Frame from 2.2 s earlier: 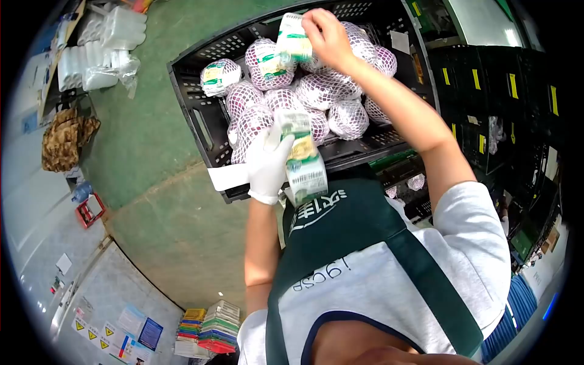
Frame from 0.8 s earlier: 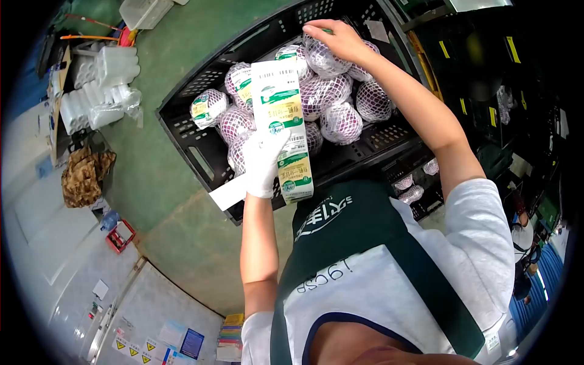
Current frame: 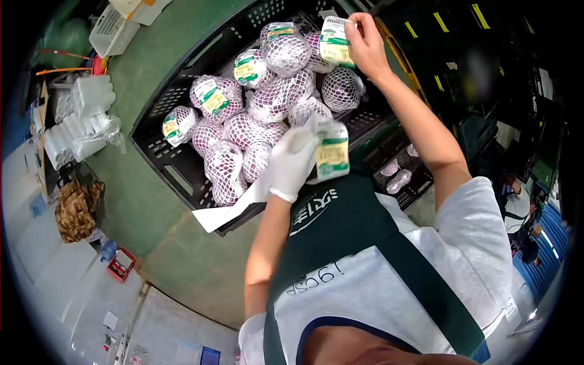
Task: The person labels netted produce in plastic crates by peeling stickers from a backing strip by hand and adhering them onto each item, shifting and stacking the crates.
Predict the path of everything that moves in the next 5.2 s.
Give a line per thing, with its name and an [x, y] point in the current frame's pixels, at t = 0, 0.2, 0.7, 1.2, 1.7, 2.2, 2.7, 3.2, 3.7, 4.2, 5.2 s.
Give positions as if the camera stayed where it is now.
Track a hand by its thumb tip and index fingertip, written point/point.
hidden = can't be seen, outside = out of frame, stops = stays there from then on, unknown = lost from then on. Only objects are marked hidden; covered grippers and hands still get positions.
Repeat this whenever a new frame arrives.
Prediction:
backing strip of labels: [327, 151] [308, 154] [272, 162] [294, 177] [300, 174] [284, 201] [274, 209] [262, 208] [255, 225] [261, 232] [279, 230]
green and yellow sticker: [336, 41] [324, 47] stops
green and yellow sticker: hidden hidden hidden [294, 177] [341, 92] [346, 86] stops
green and yellow sticker: hidden hidden hidden hidden hidden [286, 203] [274, 118] [308, 128] stops
green and yellow sticker: hidden hidden hidden hidden hidden hidden hidden [266, 203] [268, 220] [285, 96] [278, 97]
green and yellow sticker: hidden hidden hidden hidden hidden hidden hidden hidden hidden [259, 234] [240, 103]
left hand: [318, 142]/[307, 134] [292, 153]/[287, 144] [239, 160]/[232, 149] [270, 163]/[270, 159] [297, 180]/[293, 171] [281, 204]/[274, 191] [273, 219]/[268, 213] [262, 212]/[254, 203] [266, 215]/[232, 207] [266, 236]/[260, 228] [277, 237]/[270, 231]
right hand: [344, 27]/[346, 24] [328, 46]/[329, 31] [317, 63]/[308, 43] [300, 159]/[299, 150] [340, 86]/[339, 65] [301, 174]/[289, 167] [264, 100]/[262, 92] [321, 125]/[295, 123] [267, 211]/[264, 212] [277, 94]/[255, 105] [227, 87]/[226, 89]

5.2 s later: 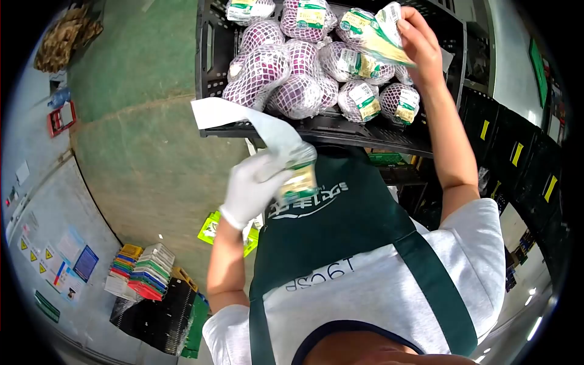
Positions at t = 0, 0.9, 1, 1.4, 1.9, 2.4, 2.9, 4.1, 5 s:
backing strip of labels: [294, 169] [314, 127] [316, 129] [290, 142] [250, 177] [208, 182] [217, 172] [203, 165] [197, 171]
green and yellow sticker: [385, 38] [320, 71] [316, 71] [314, 75] stops
green and yellow sticker: hidden hidden hidden [294, 140] [248, 181] [231, 93] [241, 96] [328, 37] [328, 37]
green and yellow sticker: hidden hidden hidden hidden hidden [207, 183] [215, 173] [207, 64] [231, 57]
long netted purple sweet potato: [256, 78] [256, 78] [256, 78] [256, 78] [256, 78] [246, 88] [251, 89] [325, 45] [325, 45]
left hand: [288, 175]/[281, 164] [310, 116]/[309, 115] [311, 119]/[309, 115] [285, 151]/[288, 139] [257, 161]/[238, 145] [206, 181]/[206, 178] [214, 163]/[214, 150] [200, 160]/[197, 155] [206, 171]/[192, 139]
right hand: [399, 21]/[390, 19] [325, 85]/[316, 56] [322, 88]/[314, 62] [308, 153]/[298, 134] [266, 174]/[265, 163] [245, 89]/[256, 56] [259, 86]/[231, 74] [230, 44]/[239, 42] [223, 166]/[219, 163]

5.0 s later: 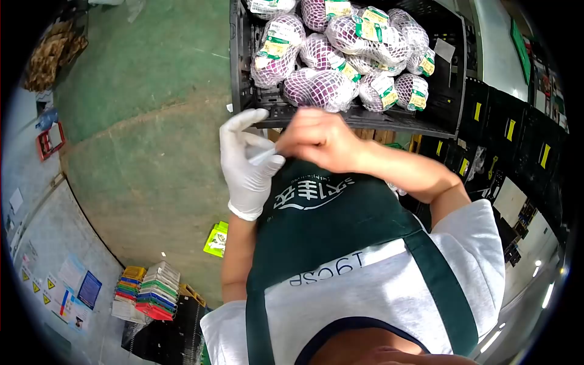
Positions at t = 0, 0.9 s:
backing strip of labels: [265, 157] [263, 144]
green and yellow sticker: [268, 155] [317, 88]
left hand: [288, 152]/[258, 120] [265, 145]/[261, 138]
right hand: [291, 151]/[286, 148] [329, 111]/[310, 83]

